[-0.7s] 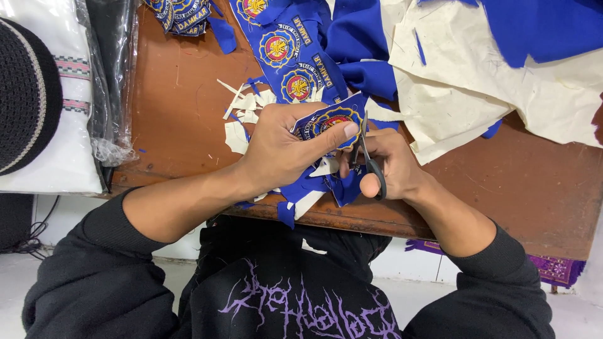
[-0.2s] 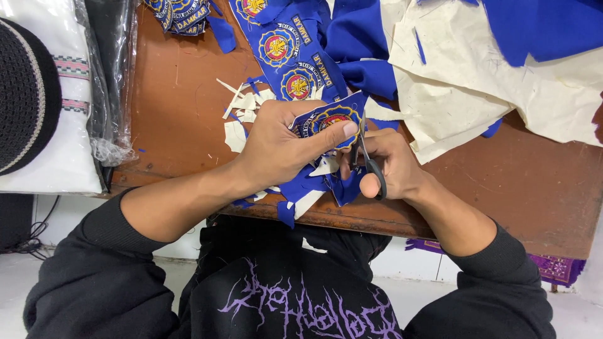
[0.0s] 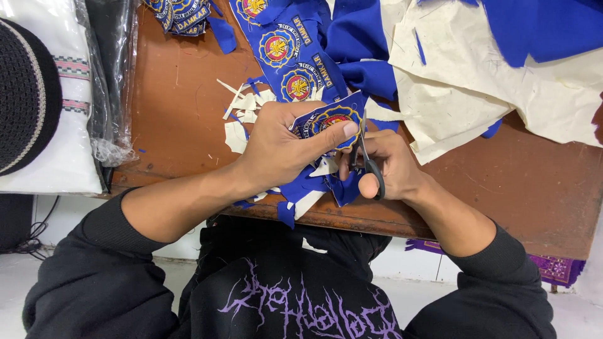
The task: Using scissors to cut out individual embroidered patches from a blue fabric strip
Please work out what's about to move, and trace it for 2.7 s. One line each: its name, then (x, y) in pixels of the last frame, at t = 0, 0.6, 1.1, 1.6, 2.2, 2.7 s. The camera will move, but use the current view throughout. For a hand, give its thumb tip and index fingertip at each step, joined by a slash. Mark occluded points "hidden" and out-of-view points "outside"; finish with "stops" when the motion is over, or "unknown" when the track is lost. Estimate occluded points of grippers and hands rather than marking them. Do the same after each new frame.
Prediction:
blue embroidered patch piece: (334, 121) (335, 126) (335, 126) (335, 127) (334, 136) (336, 141)
right hand: (363, 198)/(341, 174) (367, 197)/(340, 172) (366, 200)/(344, 168) (358, 198)/(338, 169) (365, 194)/(341, 175) (379, 190)/(347, 180)

